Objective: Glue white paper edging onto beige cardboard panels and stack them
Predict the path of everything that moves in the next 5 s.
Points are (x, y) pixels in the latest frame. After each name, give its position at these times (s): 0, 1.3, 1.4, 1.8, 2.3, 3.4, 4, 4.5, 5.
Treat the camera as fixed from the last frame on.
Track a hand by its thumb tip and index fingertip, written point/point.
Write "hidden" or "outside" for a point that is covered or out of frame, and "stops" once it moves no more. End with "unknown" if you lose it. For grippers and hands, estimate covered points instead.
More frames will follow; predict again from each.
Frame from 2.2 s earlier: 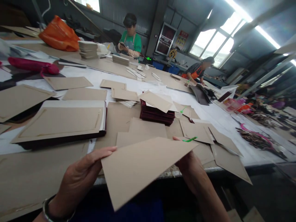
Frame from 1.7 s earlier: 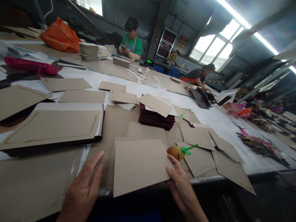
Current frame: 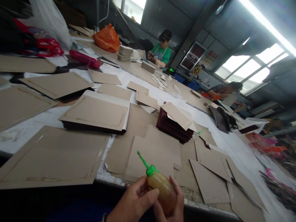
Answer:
glue bottle with green nozzle: (161, 188) (160, 147) (159, 146) (158, 144) (158, 145) (159, 150) (160, 154) (160, 169) (161, 174)
left hand: (156, 193)/(160, 178) (122, 189)/(129, 182) (122, 188)/(128, 182) (121, 188)/(128, 182) (121, 188)/(128, 182) (122, 189)/(129, 182) (121, 188)/(129, 181) (120, 189)/(128, 182) (120, 190)/(129, 183)
right hand: (159, 191)/(172, 177) (157, 150)/(166, 143) (157, 149)/(164, 143) (154, 146)/(163, 142) (154, 146)/(162, 143) (154, 150)/(163, 147) (155, 155)/(164, 152) (155, 169)/(164, 164) (156, 176)/(165, 170)

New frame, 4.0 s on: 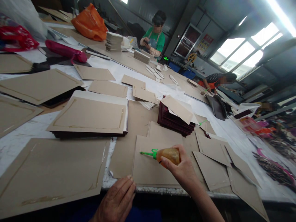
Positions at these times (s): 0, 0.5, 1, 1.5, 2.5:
glue bottle with green nozzle: (168, 156) (170, 172) (171, 176) (170, 173) (195, 198)
right hand: (162, 157)/(171, 152) (165, 171)/(172, 164) (166, 178)/(174, 170) (165, 176)/(173, 168) (190, 199)/(197, 193)

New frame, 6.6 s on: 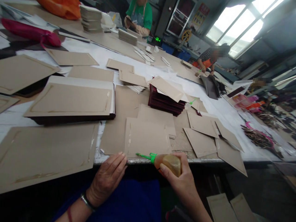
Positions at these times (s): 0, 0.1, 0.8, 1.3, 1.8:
glue bottle with green nozzle: (167, 163) (171, 164) (188, 168) (198, 170) (163, 165)
right hand: (163, 165)/(170, 158) (166, 165)/(173, 159) (183, 166)/(191, 162) (193, 167)/(200, 164) (159, 164)/(167, 158)

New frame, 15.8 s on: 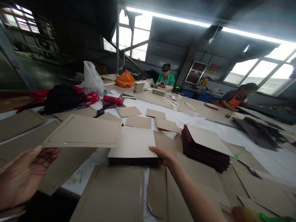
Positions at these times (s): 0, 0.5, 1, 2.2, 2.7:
beige cardboard panel with glue lines: hidden hidden (117, 138) (195, 171) (223, 159)
stack of white-faced dark boards: (134, 146) (147, 144) (197, 191) outside outside
right hand: (151, 146)/(153, 152) (165, 147)/(163, 147) (225, 206)/(222, 205) (222, 164)/(219, 174) (238, 159)/(246, 189)

